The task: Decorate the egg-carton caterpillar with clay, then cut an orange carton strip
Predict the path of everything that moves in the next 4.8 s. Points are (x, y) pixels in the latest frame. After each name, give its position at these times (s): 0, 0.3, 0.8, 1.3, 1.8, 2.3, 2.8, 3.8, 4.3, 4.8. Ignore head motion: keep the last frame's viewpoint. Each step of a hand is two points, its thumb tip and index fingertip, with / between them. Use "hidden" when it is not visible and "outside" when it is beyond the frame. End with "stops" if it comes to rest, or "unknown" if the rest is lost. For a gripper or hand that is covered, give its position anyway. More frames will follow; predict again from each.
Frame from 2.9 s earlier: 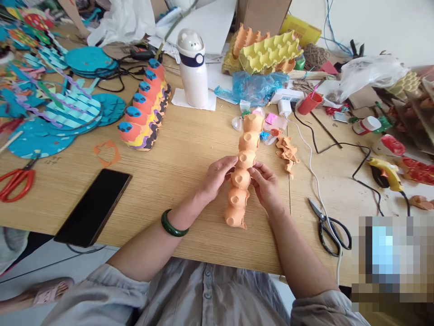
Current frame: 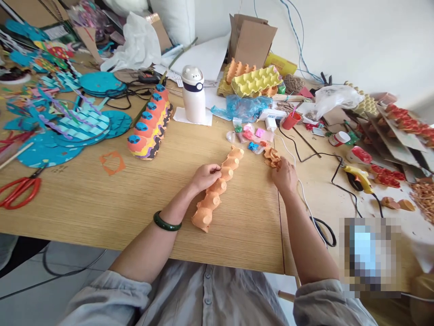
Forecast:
long orange egg-carton strip: (218, 187) (215, 187) (220, 172) stops
orange carton scraps: (273, 158) (275, 162) (262, 166) (252, 177) (252, 177) (255, 181) (267, 173) (261, 153) (258, 150) (262, 153)
left hand: (221, 176)/(223, 176) (212, 172)/(215, 169) (235, 162)/(242, 157) (249, 157)/(251, 155) (248, 146)/(251, 148) (246, 185)/(260, 171) (252, 168)/(254, 171) unknown
right hand: (276, 169)/(280, 157) (283, 170)/(282, 163) (267, 175)/(266, 168) (274, 174)/(273, 168) (277, 167)/(270, 164) (268, 166)/(263, 165) (268, 164)/(264, 164) (274, 155)/(275, 153) (262, 160)/(260, 158) (265, 154)/(266, 149)

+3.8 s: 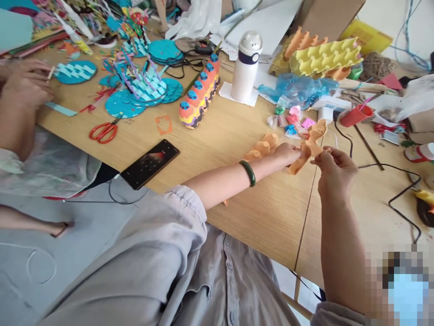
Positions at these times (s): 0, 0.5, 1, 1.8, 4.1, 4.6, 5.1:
orange carton scraps: (307, 147) (304, 142) (308, 147) (313, 164) hidden hidden (334, 102)
blue plastic bag: (300, 91) (300, 91) (300, 91) (300, 91) (308, 65) (344, 38) (317, 93)
right hand: (322, 152)/(324, 150) (305, 155)/(302, 152) (312, 149)/(313, 144) (310, 165)/(310, 164) unknown

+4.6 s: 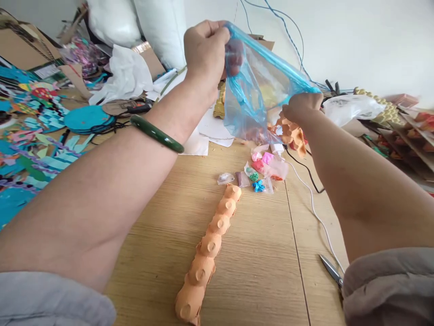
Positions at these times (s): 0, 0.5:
blue plastic bag: (261, 89) (260, 133)
left hand: (226, 36)/(232, 25) (240, 113)/(241, 120)

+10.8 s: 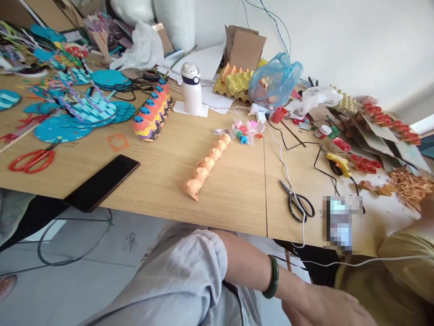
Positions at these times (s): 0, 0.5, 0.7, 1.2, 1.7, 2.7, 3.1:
long orange egg-carton strip: (207, 165) (207, 165) (207, 165) (207, 165) (207, 165) (205, 149) (216, 160)
black scissors: (296, 201) (296, 201) (296, 201) (296, 201) (296, 201) (252, 165) (237, 160)

